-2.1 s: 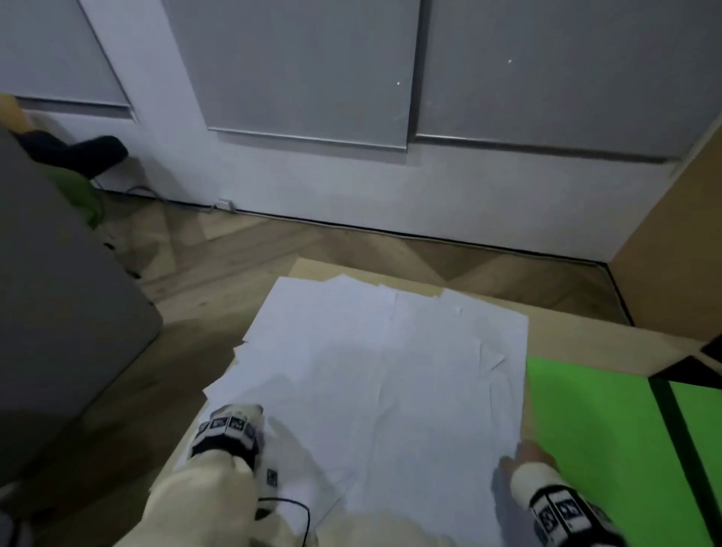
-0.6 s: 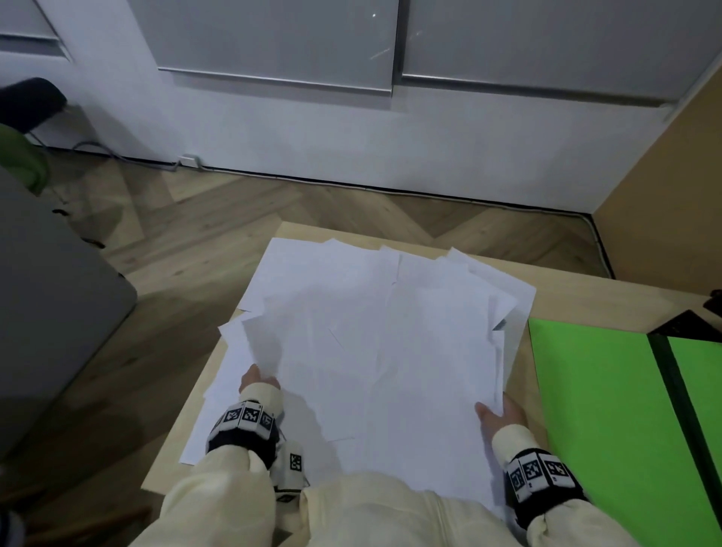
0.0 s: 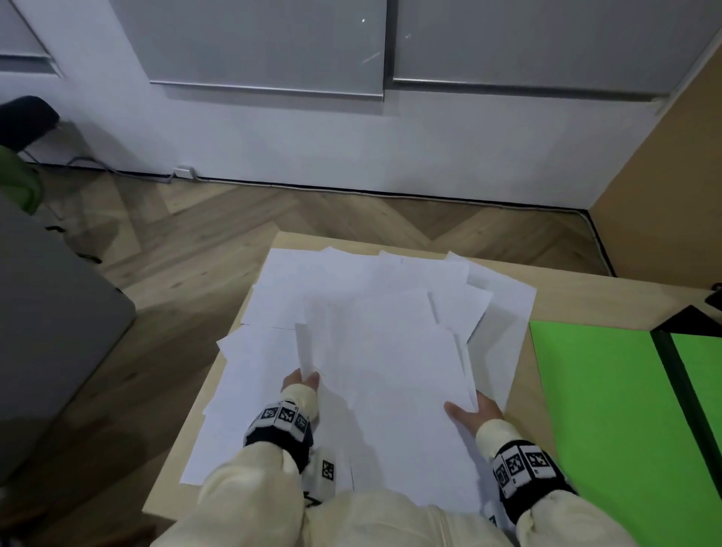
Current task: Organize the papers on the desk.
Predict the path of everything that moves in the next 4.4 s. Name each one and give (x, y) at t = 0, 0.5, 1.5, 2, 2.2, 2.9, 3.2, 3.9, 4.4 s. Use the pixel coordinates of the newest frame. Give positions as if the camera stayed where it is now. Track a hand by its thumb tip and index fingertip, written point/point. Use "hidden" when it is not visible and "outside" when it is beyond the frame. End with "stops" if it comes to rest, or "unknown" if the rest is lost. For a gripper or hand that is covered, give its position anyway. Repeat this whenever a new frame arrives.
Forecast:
stack of white paper sheets: (386, 372) (394, 369) (409, 368) (421, 363) (433, 363) (416, 356) (411, 365) (429, 360) (442, 353)
left hand: (319, 373)/(314, 379) (309, 360)/(313, 361) (350, 435)/(352, 448) (296, 373)/(261, 378) (299, 381)/(265, 388) (331, 372)/(320, 363) (332, 365)/(328, 358) (375, 365)/(341, 358) (376, 365)/(373, 344)
right hand: (446, 403)/(464, 392) (484, 411)/(482, 398) (473, 401)/(482, 396) (503, 409)/(518, 401) (508, 412)/(525, 407) (461, 406)/(482, 390) (476, 383)/(501, 378) (480, 387)/(495, 383) (511, 385)/(488, 378)

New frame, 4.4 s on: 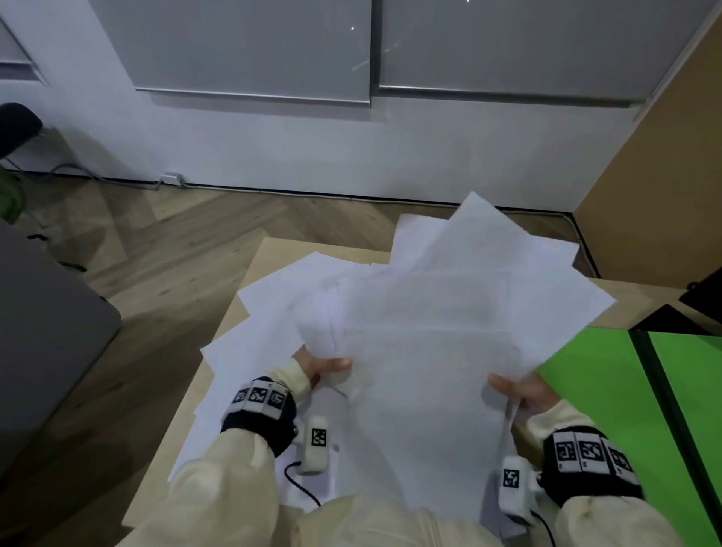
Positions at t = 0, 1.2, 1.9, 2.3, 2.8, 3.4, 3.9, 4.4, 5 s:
stack of white paper sheets: (423, 355) (370, 376) (379, 380) (391, 374) (377, 378) (370, 378) (401, 374) (396, 368) (367, 383)
left hand: (357, 369)/(356, 347) (322, 401)/(303, 400) (333, 380)/(313, 370) (351, 375)/(341, 366) (261, 395)/(225, 394) (270, 394)/(247, 390) (252, 385)/(235, 388) (281, 399)/(218, 393) (275, 371)/(263, 367)
right hand: (489, 386)/(469, 379) (450, 384)/(472, 385) (437, 382)/(477, 374) (453, 373)/(479, 386) (451, 404)/(493, 397) (455, 397)/(472, 386) (507, 414)/(527, 412) (500, 401)/(507, 399) (448, 406)/(472, 392)

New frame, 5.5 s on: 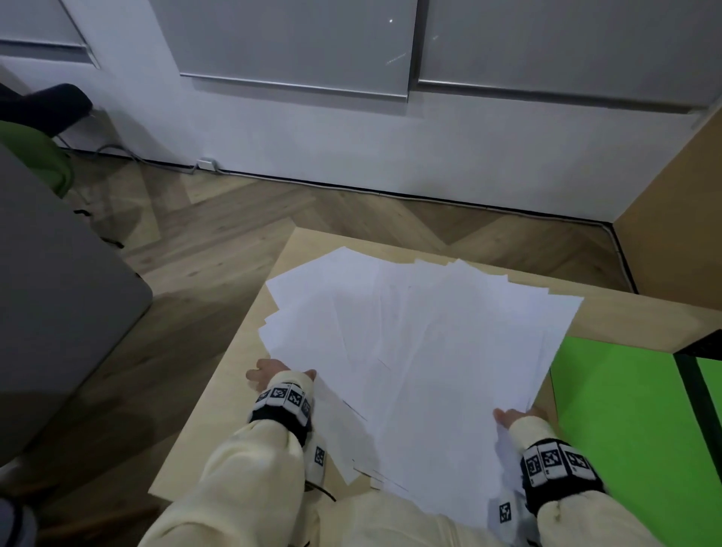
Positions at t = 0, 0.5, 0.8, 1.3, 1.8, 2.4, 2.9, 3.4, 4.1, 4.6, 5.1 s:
stack of white paper sheets: (412, 378) (394, 360) (407, 360) (411, 367) (409, 364) (415, 348) (421, 350) (464, 335) (417, 363) (417, 363) (415, 372)
left hand: (315, 370)/(259, 367) (317, 358)/(299, 357) (324, 373)/(317, 361) (308, 370)/(298, 360) (324, 348)/(302, 345) (352, 346)/(329, 346) (355, 348)/(335, 342) (364, 383)/(348, 354) (341, 371)/(325, 354) (296, 349)/(291, 353) (315, 346)/(307, 351)
right hand: (498, 410)/(522, 400) (454, 387)/(487, 387) (448, 379)/(491, 394) (473, 394)/(506, 402) (459, 402)/(501, 399) (446, 384)/(469, 390) (448, 381)/(486, 395) (508, 389)/(540, 397) (480, 384)/(496, 376) (460, 407)/(484, 395) (456, 388)/(467, 402)

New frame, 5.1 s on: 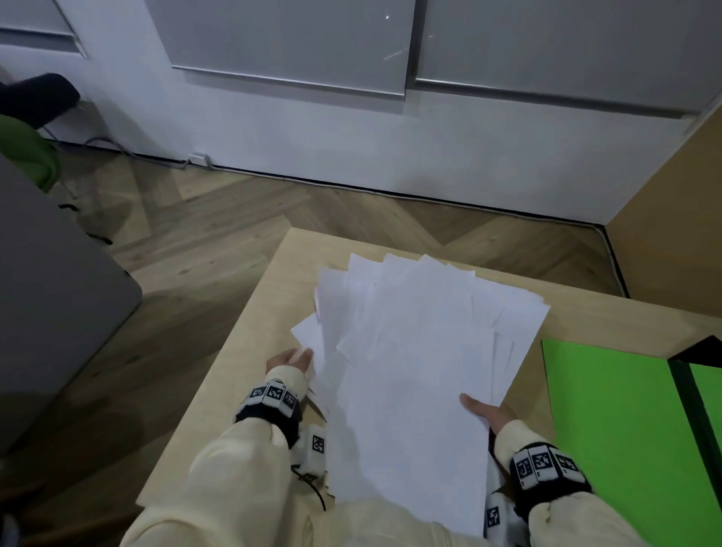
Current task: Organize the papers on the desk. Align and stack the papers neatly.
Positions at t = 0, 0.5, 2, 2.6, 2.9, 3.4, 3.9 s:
stack of white paper sheets: (412, 378) (415, 368) (425, 378) (417, 383) (420, 376) (488, 239) (503, 225)
left hand: (310, 351)/(302, 355) (339, 356)/(316, 375) (329, 374)/(310, 369) (352, 359)/(325, 363) (359, 371)/(346, 358) (382, 287)/(368, 263) (392, 265)/(365, 235)
right hand: (453, 394)/(463, 407) (457, 397)/(470, 397) (467, 408)/(492, 411) (474, 388)/(508, 395) (471, 390)/(501, 388) (520, 321)/(551, 300) (537, 294)/(546, 296)

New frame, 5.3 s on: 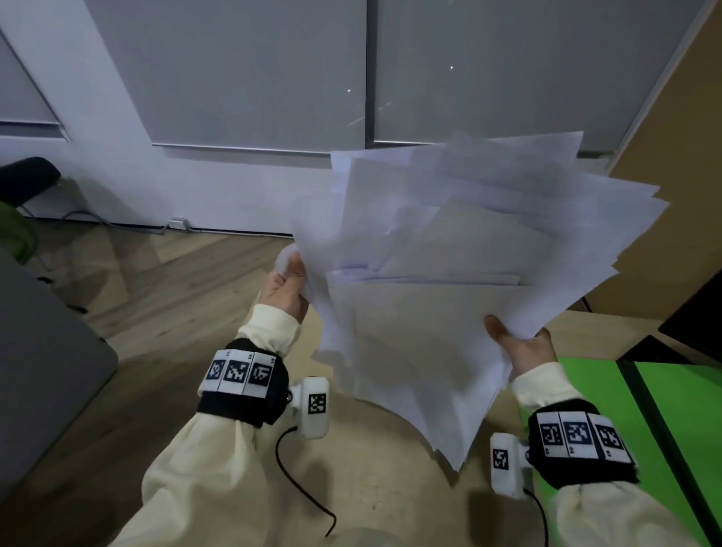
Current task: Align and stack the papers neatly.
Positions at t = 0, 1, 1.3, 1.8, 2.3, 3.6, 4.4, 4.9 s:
stack of white paper sheets: (440, 282) (416, 317) (417, 315) (422, 275) (403, 328) (417, 345) stops
left hand: (303, 252)/(324, 248) (362, 324)/(347, 304) (363, 327)/(345, 295) (367, 294)/(348, 279) (331, 264)/(324, 290) (350, 262)/(348, 290) (382, 278)/(362, 286) (366, 269)/(346, 299)
right hand: (480, 314)/(494, 315) (462, 322)/(474, 309) (468, 320)/(485, 310) (464, 299)/(481, 295) (452, 323)/(466, 309) (510, 298)/(486, 323) (468, 316)/(466, 316) (473, 312)/(474, 298)

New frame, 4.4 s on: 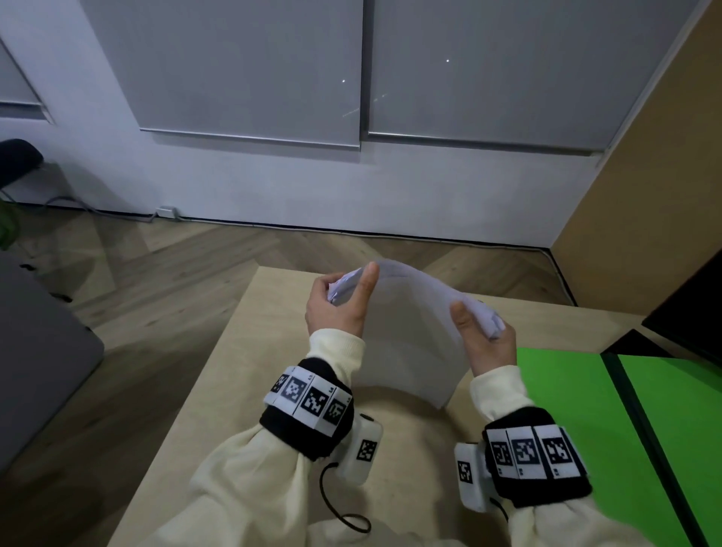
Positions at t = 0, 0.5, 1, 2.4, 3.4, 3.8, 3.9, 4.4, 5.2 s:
stack of white paper sheets: (408, 330) (409, 332) (402, 335) (404, 337) (412, 342) (416, 333) (411, 328) (391, 318) (388, 363)
left hand: (375, 267)/(355, 275) (359, 258)/(339, 287) (333, 248)/(334, 282) (353, 257)/(344, 290) (365, 256)/(363, 261) (371, 253)/(357, 250) (359, 252)/(347, 252) (278, 298)/(281, 296) (327, 355)/(309, 343)
right hand: (460, 306)/(457, 306) (465, 301)/(466, 289) (443, 319)/(451, 305) (439, 326)/(454, 318) (454, 320)/(466, 318) (449, 276)/(467, 304) (456, 286)/(462, 296) (461, 363)/(452, 352) (454, 363)/(465, 362)

